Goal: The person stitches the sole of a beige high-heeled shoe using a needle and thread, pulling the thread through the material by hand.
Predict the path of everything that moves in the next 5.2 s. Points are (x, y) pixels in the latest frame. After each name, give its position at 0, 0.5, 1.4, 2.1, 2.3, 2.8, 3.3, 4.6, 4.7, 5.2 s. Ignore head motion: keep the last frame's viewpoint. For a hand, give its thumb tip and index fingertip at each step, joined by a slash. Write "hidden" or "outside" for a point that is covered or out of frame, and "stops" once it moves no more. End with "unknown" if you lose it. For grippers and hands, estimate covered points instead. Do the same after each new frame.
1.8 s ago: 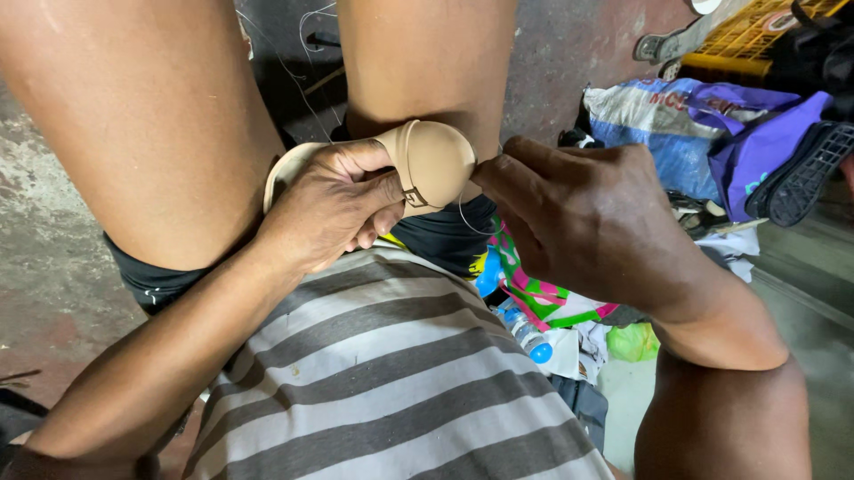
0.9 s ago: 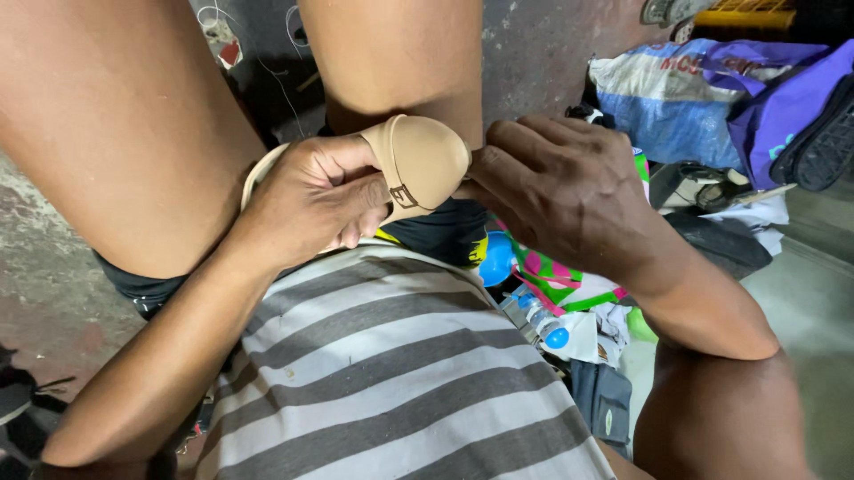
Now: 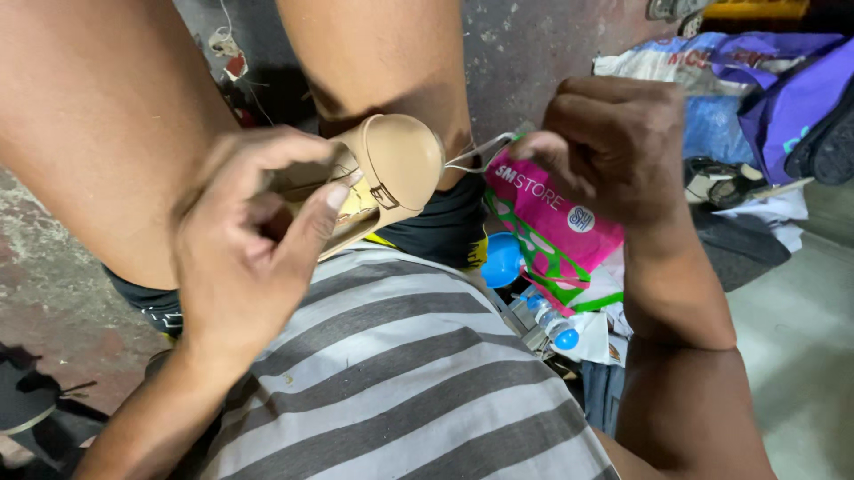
beige high-heeled shoe: (354, 180) (267, 205) (302, 192) (328, 188) (317, 194) (315, 191) (362, 180) (372, 176) stops
stitching awl needle: (518, 135) (507, 160) hidden (593, 112) (779, 44) (680, 93) (504, 180) (465, 158) stops
white thread: (474, 156) (497, 166) (484, 206) (486, 223) (542, 153) (478, 217) (498, 179) (121, 229) (163, 220) (223, 67)
left hand: (343, 197)/(329, 158) (488, 178)/(479, 143) (462, 212)/(488, 131) (500, 244)/(555, 130) (490, 254)/(532, 139) (505, 237)/(515, 117) (316, 179)/(321, 99) (349, 199)/(326, 160) (362, 179)/(349, 164) (370, 178)/(339, 129)
right hand: (502, 145)/(574, 143) (496, 173)/(551, 165) (430, 199)/(432, 185) (569, 124)/(580, 121) (755, 80)/(753, 88) (534, 194)/(520, 147) (461, 227)/(489, 103) (410, 196)/(421, 101) (412, 194)/(424, 105) (415, 201)/(430, 110)

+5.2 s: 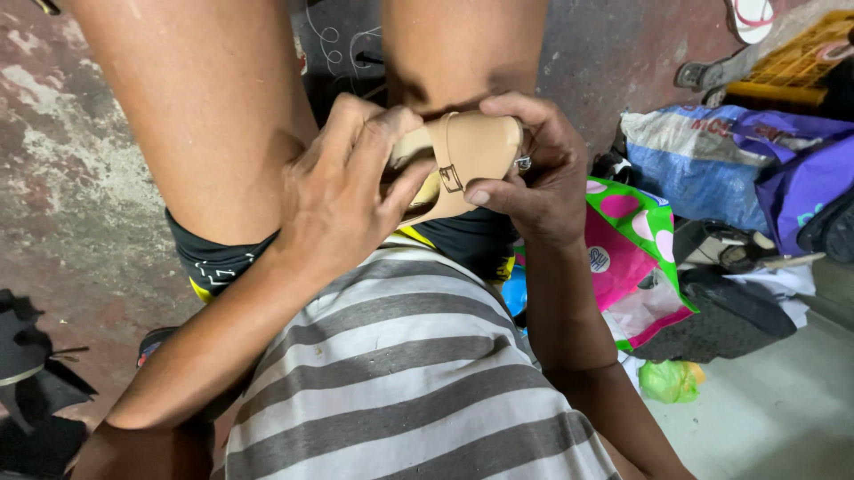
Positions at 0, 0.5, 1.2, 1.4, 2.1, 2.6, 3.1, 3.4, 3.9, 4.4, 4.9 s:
beige high-heeled shoe: (434, 165) (425, 170) (423, 167) (423, 167) (419, 178) (420, 185) (441, 185) (397, 195) (383, 186) (389, 180) (419, 131)
stitching awl needle: (523, 163) (525, 163) (517, 174) (530, 201) (537, 176) (512, 166) (601, 101) (566, 152) (405, 195) (411, 183) (467, 171)
white thread: (327, 47) (386, 99) (344, 107) (358, 97) (505, 179) (521, 177) (412, 131) (489, 175) (533, 170) (544, 179) (402, 93)
left hand: (431, 166)/(416, 116) (395, 147)/(385, 145) (421, 167)/(380, 185) (420, 165)/(380, 190) (332, 125)/(351, 170) (421, 192)/(407, 194) (421, 169)/(416, 108) (396, 145)/(433, 115) (342, 100)/(429, 122) (349, 112)/(427, 121) (447, 145)/(464, 98)
right hand: (467, 194)/(494, 112) (468, 194)/(497, 117) (463, 217)/(512, 100) (478, 247)/(521, 111) (487, 198)/(503, 187) (585, 158)/(556, 176) (572, 122)/(534, 161) (608, 115)/(558, 125) (451, 216)/(430, 188) (445, 207)/(422, 181) (504, 197)/(483, 166)

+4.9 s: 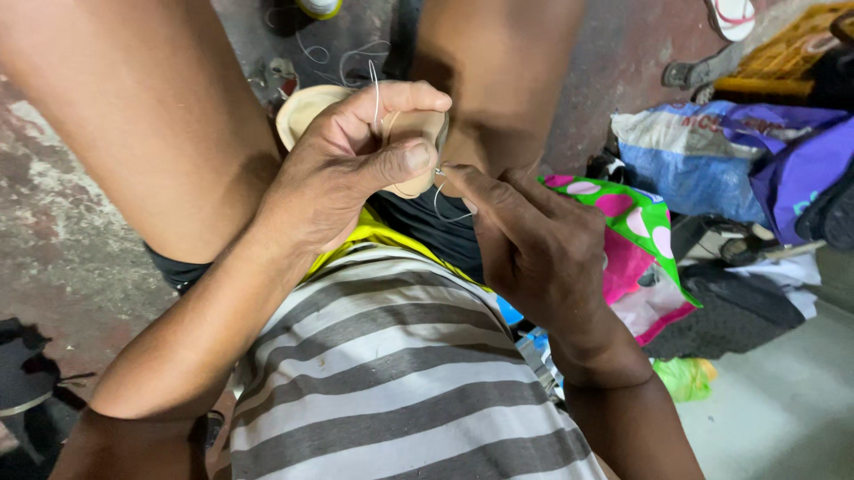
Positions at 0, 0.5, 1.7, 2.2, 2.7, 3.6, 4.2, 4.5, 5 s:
beige high-heeled shoe: (394, 136) (417, 137) (414, 161) (416, 153) (406, 151) (408, 154) (401, 143) (402, 155) (401, 154)
stitching awl needle: (442, 172) (488, 184) (526, 189) (521, 176) (517, 173) (509, 171) (507, 170) (507, 178) (497, 172)
white thread: (375, 100) (421, 100) (208, 159) (498, 200) (496, 199) (387, 171) (333, 117) (327, 116) (319, 107)
left hand: (422, 148)/(437, 103) (483, 172)/(472, 119) (407, 198)/(397, 165) (408, 175)/(397, 142) (391, 133)/(379, 132) (350, 181)/(355, 185) (421, 153)/(425, 169) (430, 171)/(437, 187) (425, 175)/(424, 194)
right hand: (481, 196)/(456, 166) (496, 190)/(499, 195) (533, 207)/(530, 188) (525, 191)/(529, 170) (524, 186)/(524, 172) (519, 185)/(515, 170) (534, 178)/(524, 172) (531, 190)/(520, 177) (529, 197)/(506, 171)

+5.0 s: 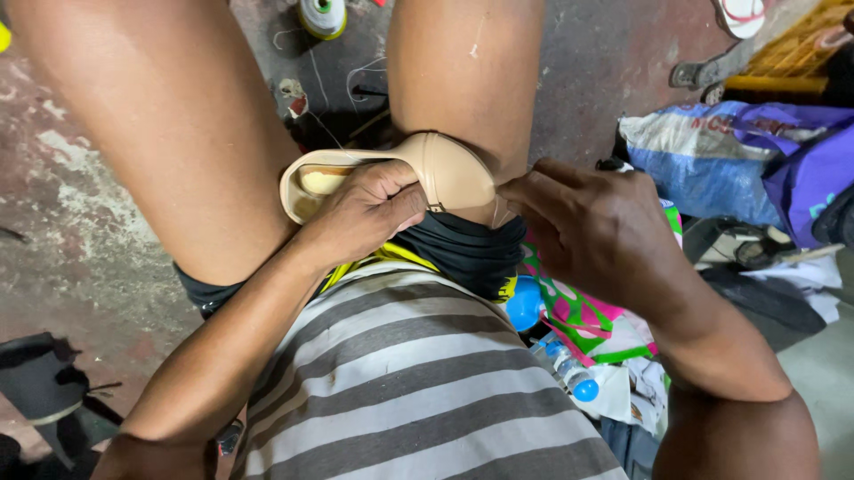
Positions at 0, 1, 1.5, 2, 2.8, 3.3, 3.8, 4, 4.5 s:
beige high-heeled shoe: (407, 173) (407, 173) (399, 174) (380, 191) (358, 182) (402, 189) (378, 196) stops
stitching awl needle: (502, 192) (502, 198) (511, 190) (515, 215) (498, 221) (488, 224) (608, 168) (651, 148) (750, 102)
white thread: (327, 131) (341, 123) (510, 206) (517, 219) (498, 222) (469, 221) (492, 267) (498, 253) (525, 203)
left hand: (431, 193)/(431, 211) (424, 202)/(436, 197) (399, 196)/(412, 186) (493, 243)/(505, 201) (499, 212)/(498, 199) (470, 275)/(514, 229) (496, 269)/(548, 176) (499, 264)/(547, 158) (521, 270)/(560, 163)
right hand: (534, 216)/(511, 191) (506, 208)/(522, 202) (500, 198)/(570, 198) (513, 217)/(572, 217) (482, 242)/(518, 232) (446, 228)/(472, 223) (512, 243)/(525, 237) (522, 199)/(533, 196) (728, 118)/(727, 109)

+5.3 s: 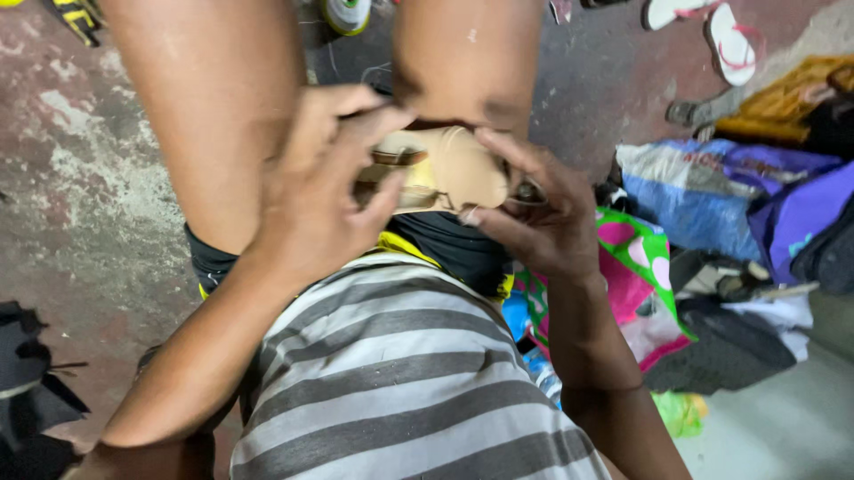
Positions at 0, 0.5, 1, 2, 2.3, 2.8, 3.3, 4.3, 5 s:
stitching awl needle: (526, 193) (539, 157) (529, 163) (535, 205) (504, 188) (517, 198) (531, 209) (580, 180) (416, 181)
white thread: (538, 179) (540, 154) (259, 181) (472, 203) (476, 182) (509, 194) (485, 196) (496, 210) (391, 87)
left hand: (393, 172)/(392, 123) (399, 147)/(381, 167) (170, 181)/(149, 205) (419, 170)/(379, 188) (411, 165)/(371, 185) (394, 152)/(405, 163) (422, 169)/(410, 172) (390, 155)/(412, 92) (360, 124)/(436, 126)
right hand: (477, 223)/(496, 145) (486, 167)/(500, 118) (478, 175)/(491, 124) (489, 240)/(540, 112) (453, 211)/(479, 158) (591, 174)/(568, 185) (488, 215)/(497, 214) (644, 148)/(582, 159) (447, 201)/(431, 182)

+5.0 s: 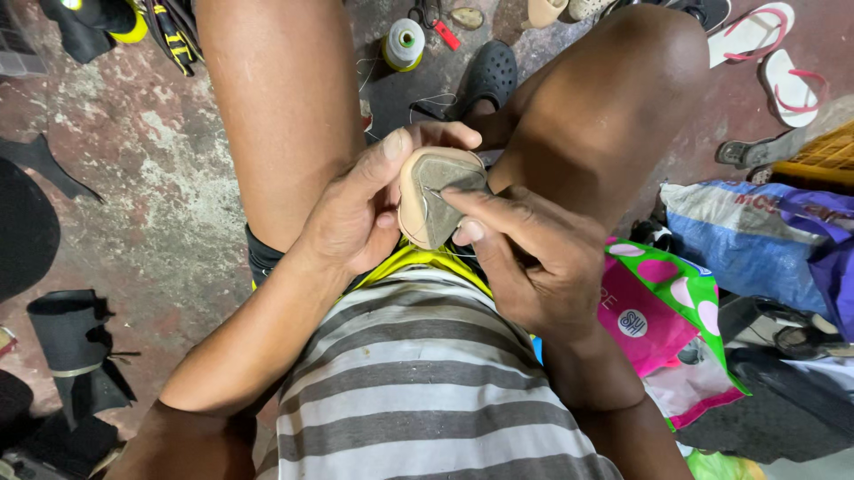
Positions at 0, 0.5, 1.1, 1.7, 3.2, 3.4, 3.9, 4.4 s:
beige high-heeled shoe: (434, 195) (453, 187) (433, 166) (431, 171) (453, 192) (458, 193) stops
stitching awl needle: (442, 192) (471, 184) (541, 236) hidden (566, 243) (566, 241) (560, 242) (557, 241)
white thread: (424, 107) (416, 134) (477, 169) (480, 172) (293, 170) (481, 228) (483, 257) (483, 257)
left hand: (394, 138)/(465, 144) (443, 148)/(477, 132) (537, 231)/(526, 195) (540, 226)/(530, 193) (413, 221)/(410, 217) (429, 218)/(437, 231) (482, 216)/(467, 225) (484, 221)/(478, 231)
right hand: (470, 212)/(455, 192) (511, 220)/(489, 181) (563, 257)/(551, 229) (540, 239)/(546, 244) (571, 254)/(575, 241) (574, 256)/(574, 240) (585, 261)/(572, 246) (571, 261)/(567, 246)

